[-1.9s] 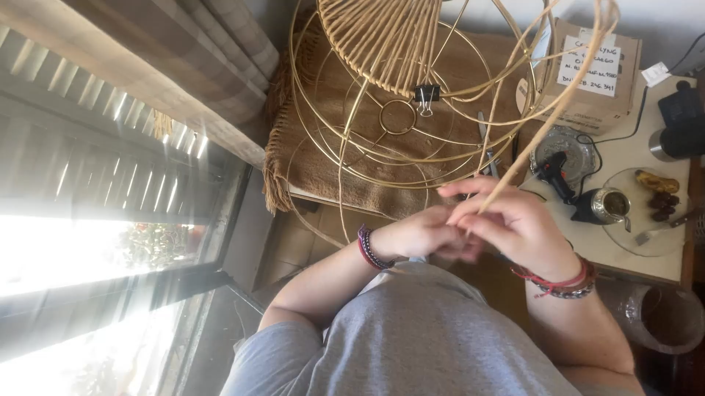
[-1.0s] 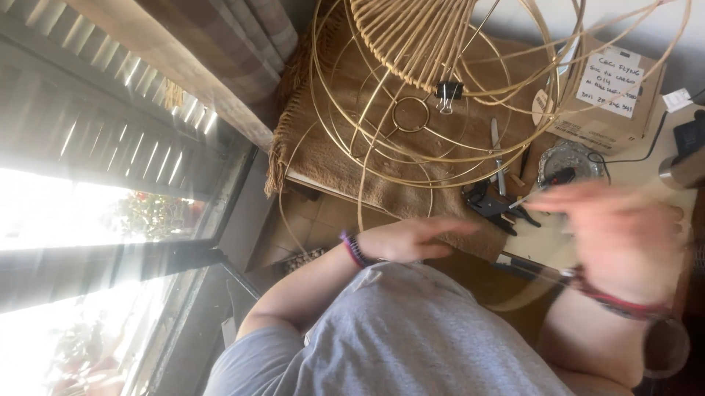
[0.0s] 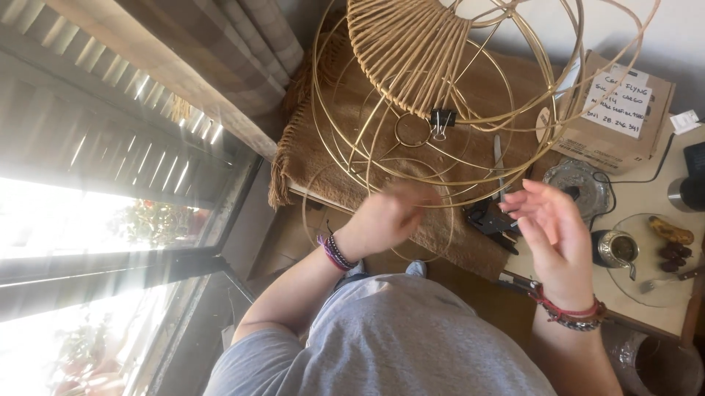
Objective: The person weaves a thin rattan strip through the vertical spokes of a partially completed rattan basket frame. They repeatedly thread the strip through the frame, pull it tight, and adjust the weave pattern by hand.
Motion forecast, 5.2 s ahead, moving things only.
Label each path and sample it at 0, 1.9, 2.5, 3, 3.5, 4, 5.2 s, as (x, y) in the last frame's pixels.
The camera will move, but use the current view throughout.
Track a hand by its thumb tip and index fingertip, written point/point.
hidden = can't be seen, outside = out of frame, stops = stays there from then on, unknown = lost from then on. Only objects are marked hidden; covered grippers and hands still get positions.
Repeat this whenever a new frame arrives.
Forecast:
long thin rattan strip: (507, 189) (521, 237) (508, 218) (508, 211) (534, 309) (521, 241) (561, 224)
left hand: (417, 208)/(435, 202) (479, 258)/(467, 265) (485, 242)/(489, 254) (472, 229)/(503, 225) (449, 252)/(479, 235) (446, 236)/(433, 240) (460, 267)/(479, 246)
right hand: (526, 215)/(530, 183) (683, 226)/(617, 209) (540, 230)/(502, 200) (462, 254)/(453, 251) (549, 281)/(529, 275) (690, 222)/(644, 230) (537, 239)/(515, 241)

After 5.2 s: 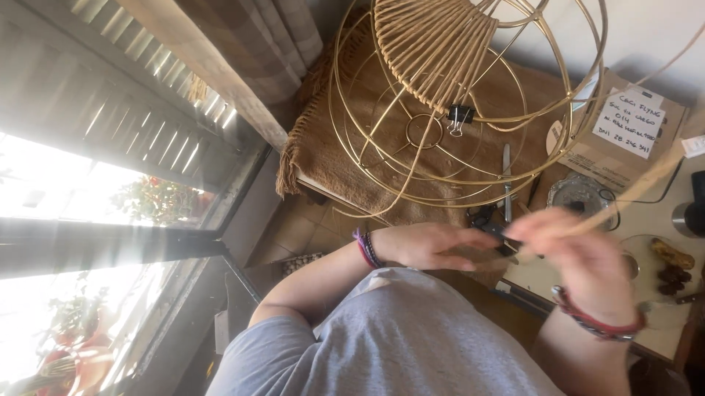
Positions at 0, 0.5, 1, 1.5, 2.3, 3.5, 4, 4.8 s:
gold wire frame with partial rattan weave: (460, 90) (460, 90) (470, 51) (472, 28) (471, 10) outside outside outside
long thin rattan strip: (573, 231) (571, 198) (527, 157) outside outside outside outside outside
left hand: (466, 266)/(486, 248) (470, 225)/(482, 207) (429, 27)/(439, 17) (438, 3)/outside outside stops
right hand: (547, 244)/(524, 244) (552, 211)/(548, 229) (557, 132)/(535, 132) outside outside outside outside outside

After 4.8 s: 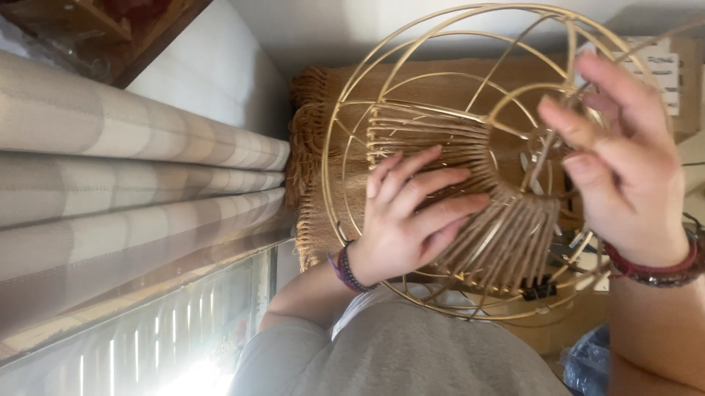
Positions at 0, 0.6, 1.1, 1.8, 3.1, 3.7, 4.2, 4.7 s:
gold wire frame with partial rattan weave: (496, 160) (559, 242) (518, 213) (501, 182) (525, 265) stops
long thin rattan strip: (578, 126) (649, 354) (653, 395) outside outside (688, 395) outside (627, 378)
left hand: (469, 213)/(483, 200) (549, 310)/(552, 302) (477, 280)/(487, 259) (516, 97)/(483, 116) (576, 395)/outside outside outside outside
right hand: (572, 162)/(550, 115) (660, 317)/(625, 307) (655, 365)/(616, 358) (623, 365)/(586, 355) outside outside outside outside/(611, 389)

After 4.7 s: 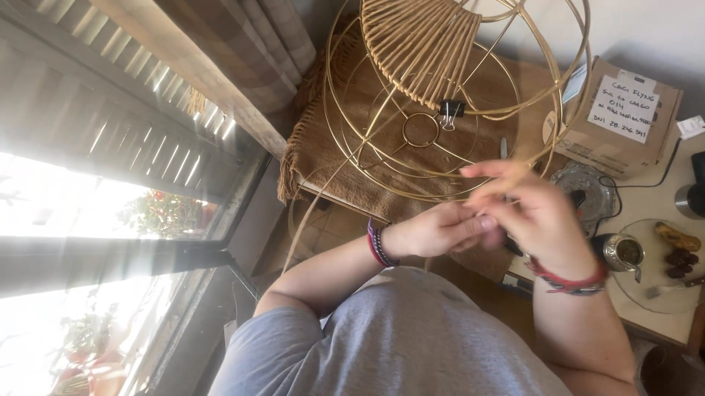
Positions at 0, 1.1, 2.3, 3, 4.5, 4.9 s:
long thin rattan strip: (496, 192) (501, 206) (515, 208) (524, 199) (537, 186) (545, 171)
left hand: (488, 237)/(488, 240) (472, 257)/(491, 243) (485, 251)/(488, 259) (486, 251)/(485, 258) (541, 81)/(527, 91) (522, 186)/(524, 179)
right hand: (504, 215)/(480, 192) (552, 222)/(535, 230) (504, 219)/(492, 226) (516, 208)/(508, 219) (530, 175)/(559, 154) (608, 115)/(544, 110)

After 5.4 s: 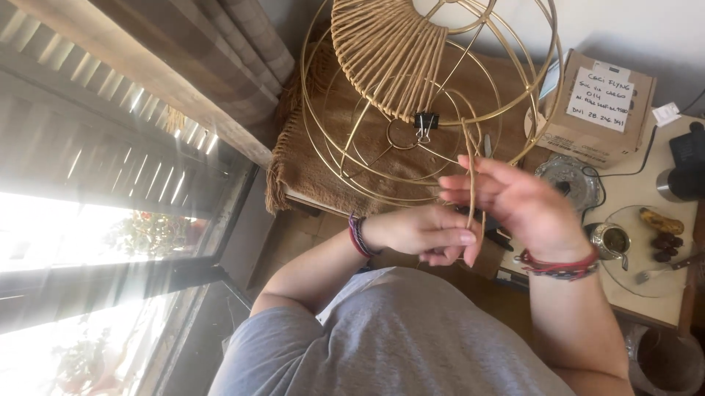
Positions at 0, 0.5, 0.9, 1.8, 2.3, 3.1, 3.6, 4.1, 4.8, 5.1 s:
long thin rattan strip: (471, 209) (431, 229) (469, 208) (463, 211) (467, 214) (465, 223) (481, 242) (491, 244) (489, 212) (458, 214)
left hand: (460, 224)/(465, 249) (420, 209)/(469, 173) (439, 247)/(417, 263) (428, 233)/(425, 247) (418, 238)/(416, 248) (428, 239)/(420, 253) (421, 248)/(412, 258) (433, 245)/(435, 240) (422, 240)/(409, 246) (442, 229)/(472, 232)
right hand: (499, 189)/(457, 174) (444, 253)/(437, 257) (577, 127)/(522, 130) (514, 172)/(488, 185) (568, 167)/(530, 191) (520, 202)/(493, 212) (593, 199)/(551, 195) (503, 200)/(484, 220) (598, 123)/(584, 133) (462, 196)/(454, 202)

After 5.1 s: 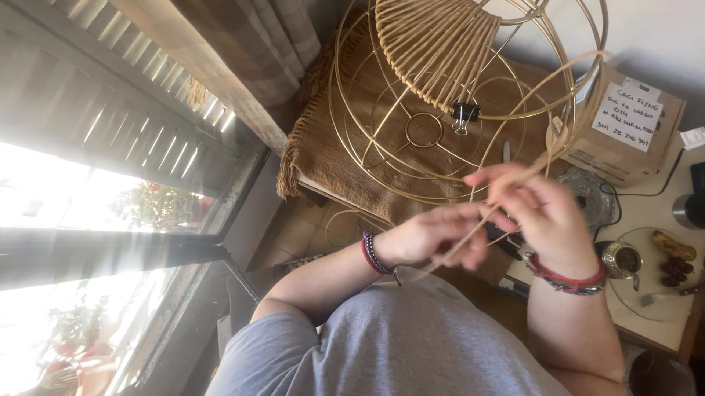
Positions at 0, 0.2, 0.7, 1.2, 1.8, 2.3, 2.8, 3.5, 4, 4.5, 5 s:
gold wire frame with partial rattan weave: (463, 88) (463, 88) (463, 88) (463, 88) (463, 88) (463, 88) (472, 65) (462, 72) (468, 83) (469, 78) (465, 77)
long thin rattan strip: (490, 212) (515, 216) (517, 231) (527, 240) (524, 228) (542, 209) (528, 85) (522, 42) (510, 31) outside outside
black binder clip: (466, 112) (466, 112) (466, 112) (466, 112) (466, 112) (466, 112) (466, 112) (466, 112) (466, 112) (466, 108) (472, 149)
left hand: (472, 225)/(502, 231) (472, 242)/(462, 255) (455, 246)/(450, 256) (436, 251)/(442, 248) (475, 263)/(492, 239) (454, 221)/(471, 218) (490, 36)/(496, 12) (521, 17)/(488, 29) (520, 42)/(493, 55) (518, 17)/(492, 32) (511, 13)/(488, 27)
right hand: (498, 193)/(488, 199) (534, 184)/(522, 190) (598, 180)/(573, 190) (624, 184)/(594, 191) (558, 205)/(536, 216) (560, 190)/(556, 184) (520, 87)/(507, 73) (531, 61)/(517, 63) (496, 22)/(474, 37) (459, 146)/(445, 137) (473, 175)/(480, 198)

